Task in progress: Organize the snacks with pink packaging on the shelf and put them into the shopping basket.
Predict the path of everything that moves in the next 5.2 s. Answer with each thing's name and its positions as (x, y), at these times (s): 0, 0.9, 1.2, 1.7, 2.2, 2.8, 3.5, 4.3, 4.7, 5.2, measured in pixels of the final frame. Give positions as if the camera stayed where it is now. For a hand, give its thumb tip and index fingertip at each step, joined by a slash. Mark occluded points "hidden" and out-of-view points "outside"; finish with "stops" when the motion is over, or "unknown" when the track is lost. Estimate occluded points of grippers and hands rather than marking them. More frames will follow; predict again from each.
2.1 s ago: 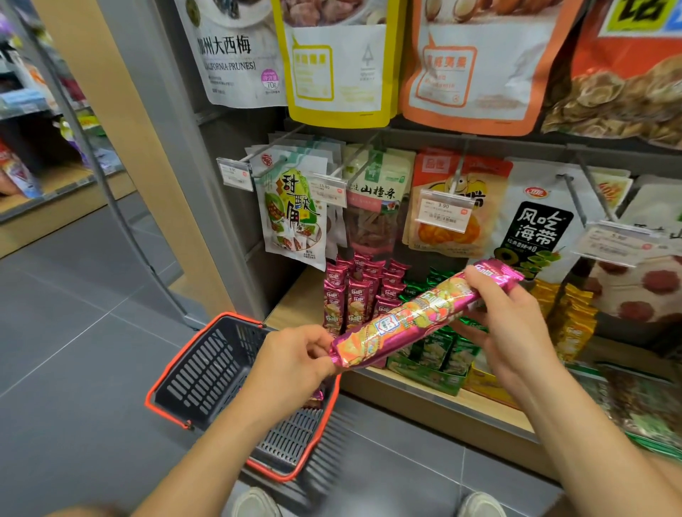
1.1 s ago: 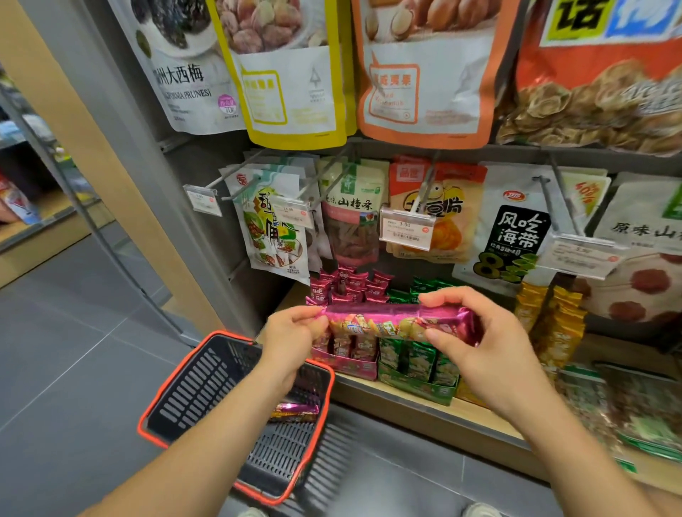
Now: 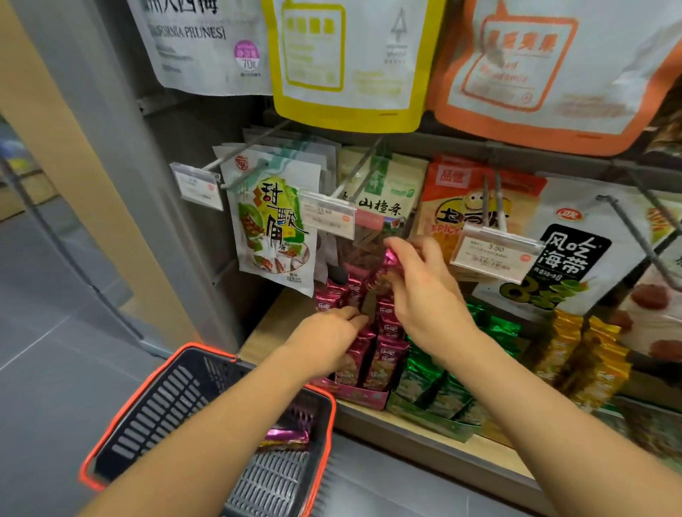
long pink snack pack: (388, 267) (374, 304) hidden hidden hidden hidden hidden hidden hidden hidden
long pink snack pack: hidden hidden hidden (327, 340) (410, 420) (400, 481) (379, 459) (358, 448) (363, 431) (398, 415)
left hand: (353, 355)/(370, 307) (375, 344)/(373, 301) (367, 327)/(367, 283) (327, 315)/(330, 309) (377, 344)/(361, 326) (310, 334)/(313, 351) (286, 291)/(319, 314) (350, 337)/(342, 324) (373, 376)/(362, 335) (413, 443)/(391, 395)
right hand: (393, 271)/(388, 233) (372, 296)/(367, 293) (385, 295)/(374, 281) (369, 369)/(356, 351) (356, 360)/(339, 333) (332, 446)/(326, 414) (364, 430)/(338, 430) (353, 419)/(322, 426) (385, 403)/(366, 372) (443, 347)/(427, 333)

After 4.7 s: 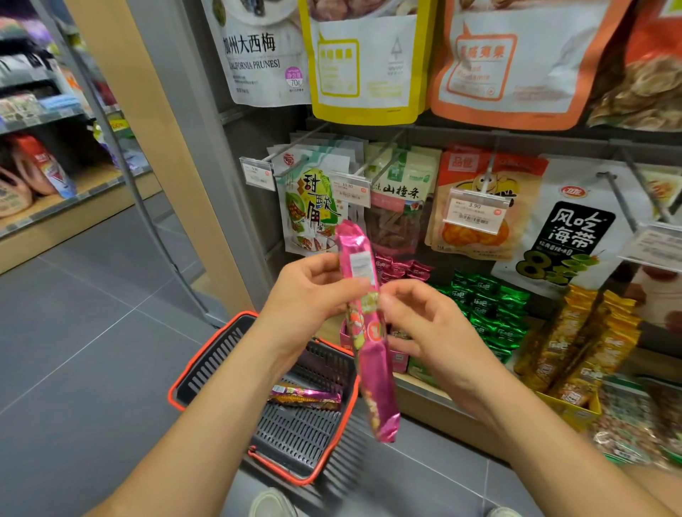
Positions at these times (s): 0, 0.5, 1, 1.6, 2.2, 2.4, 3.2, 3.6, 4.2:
long pink snack pack: (368, 330) (397, 329) (395, 312) (376, 316) (361, 291) (355, 293) (347, 309) (367, 315) (324, 343)
left hand: (374, 289)/(369, 265) (406, 346)/(393, 317) (358, 321)/(372, 304) (323, 344)/(318, 311) (267, 267)/(275, 255) (260, 260)/(265, 250) (296, 282)/(288, 291) (349, 328)/(344, 319) (338, 325)/(336, 300)
right hand: (380, 301)/(372, 292) (427, 273)/(419, 268) (448, 273)/(446, 276) (448, 294)/(440, 282) (427, 310)/(419, 287) (419, 318)/(414, 293) (415, 314)/(406, 304) (382, 301)/(397, 293) (364, 292)/(358, 280)

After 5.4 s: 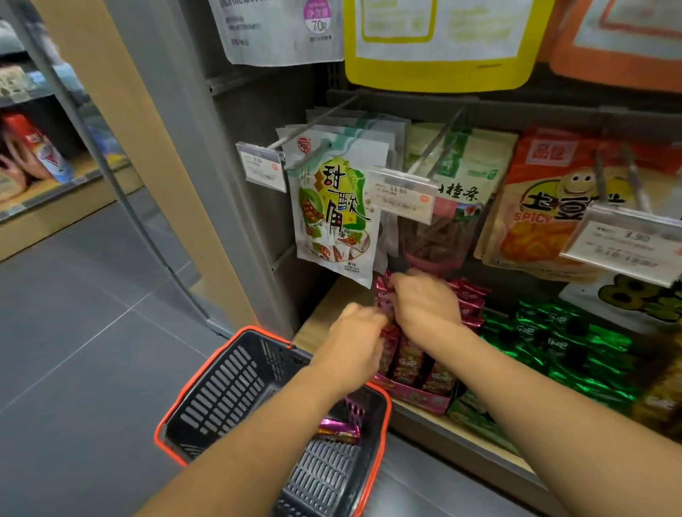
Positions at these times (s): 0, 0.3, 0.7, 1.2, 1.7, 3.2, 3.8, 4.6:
long pink snack pack: (385, 298) (410, 302) (515, 489) (518, 501) outside (391, 363) (408, 338) (502, 386)
left hand: (380, 334)/(384, 326) (377, 350)/(387, 325) (468, 374)/(483, 365) (514, 473)/(504, 315) (475, 377)/(483, 368) (347, 286)/(319, 275) (454, 373)/(435, 361) (414, 428)/(396, 351)
right hand: (389, 293)/(393, 284) (430, 305)/(425, 287) (561, 349)/(561, 347) (510, 393)/(443, 360) (519, 389)/(472, 503) (426, 457)/(456, 434) (448, 427)/(408, 372) (567, 354)/(555, 359)

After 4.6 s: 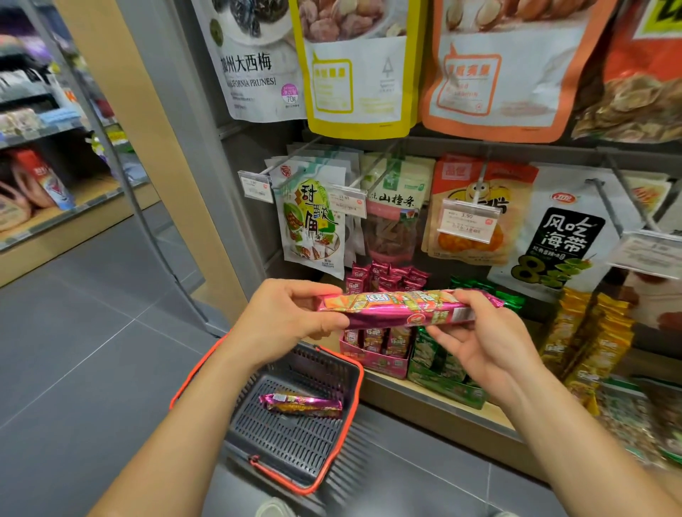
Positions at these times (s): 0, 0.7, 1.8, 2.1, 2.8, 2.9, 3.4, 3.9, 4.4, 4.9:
long pink snack pack: (405, 308) (390, 309) (379, 253) (352, 268) (358, 283) hidden hidden hidden hidden hidden
long pink snack pack: hidden hidden hidden hidden hidden hidden (359, 277) (384, 256) (388, 357) (398, 350)
left hand: (347, 323)/(342, 291) (296, 309)/(317, 295) (345, 299)/(357, 282) (342, 303)/(348, 299) (347, 299)/(355, 268) (347, 299)/(351, 278) (358, 316)/(363, 293) (344, 297)/(352, 302) (406, 338)/(411, 302) (374, 293)/(380, 288)
right hand: (448, 291)/(443, 296) (433, 300)/(436, 286) (401, 258)/(395, 219) (352, 260)/(354, 246) (362, 290)/(349, 286) (363, 278)/(351, 279) (360, 268)/(361, 261) (429, 255)/(423, 249) (408, 305)/(414, 283) (392, 307)/(362, 311)

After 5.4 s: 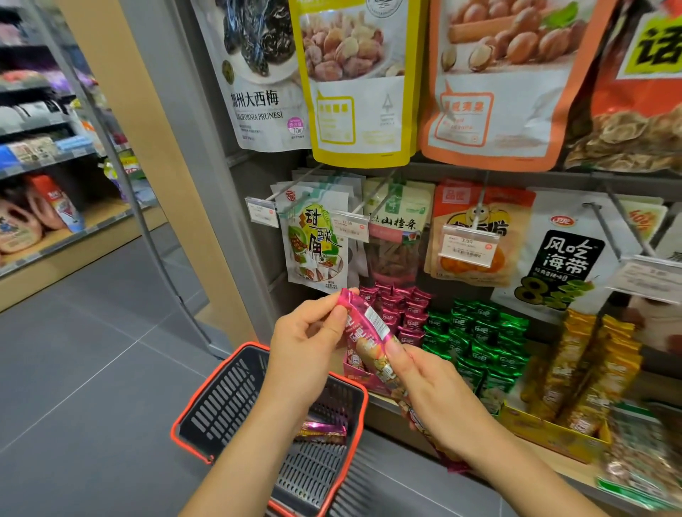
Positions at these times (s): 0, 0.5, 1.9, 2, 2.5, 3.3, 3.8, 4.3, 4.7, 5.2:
long pink snack pack: (396, 375) (378, 367) (339, 315) (341, 312) (367, 307) (394, 341) (383, 356) (374, 345) (387, 340) (430, 300)
left hand: (342, 308)/(357, 292) (313, 293)/(322, 315) (342, 299)/(341, 292) (349, 305)/(352, 298) (389, 337)/(394, 326) (309, 347)/(313, 312) (295, 312)/(298, 294) (283, 307)/(291, 315) (296, 294)/(313, 298) (332, 324)/(347, 321)
right hand: (389, 343)/(384, 377) (373, 371)/(364, 365) (372, 385)/(368, 376) (375, 382)/(372, 368) (380, 372)/(387, 316) (451, 350)/(451, 330) (423, 405)/(408, 387) (414, 394)/(420, 355) (430, 376)/(425, 336) (445, 309)/(442, 266)

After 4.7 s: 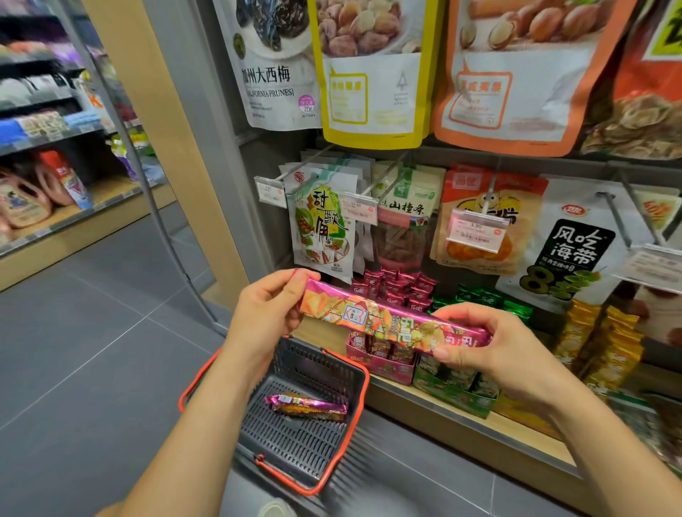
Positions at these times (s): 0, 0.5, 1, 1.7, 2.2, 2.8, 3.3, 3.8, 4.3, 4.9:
long pink snack pack: (392, 321) (436, 283) (383, 253) (373, 286) hidden hidden hidden hidden hidden hidden
long pink snack pack: hidden hidden hidden hidden (377, 272) (390, 345) (405, 393) (415, 388) (385, 363) (359, 324)
left hand: (304, 273)/(320, 278) (337, 306)/(351, 303) (362, 301)/(375, 276) (352, 316)/(365, 267) (364, 325)/(370, 284) (395, 285)/(411, 285) (407, 326)/(374, 304) (349, 291)/(373, 310) (316, 280)/(322, 311) (300, 261)/(317, 267)
right hand: (433, 356)/(430, 319) (451, 292)/(450, 249) (396, 263)/(393, 234) (371, 289)/(366, 288) (379, 271)/(384, 262) (422, 261)/(412, 255) unknown

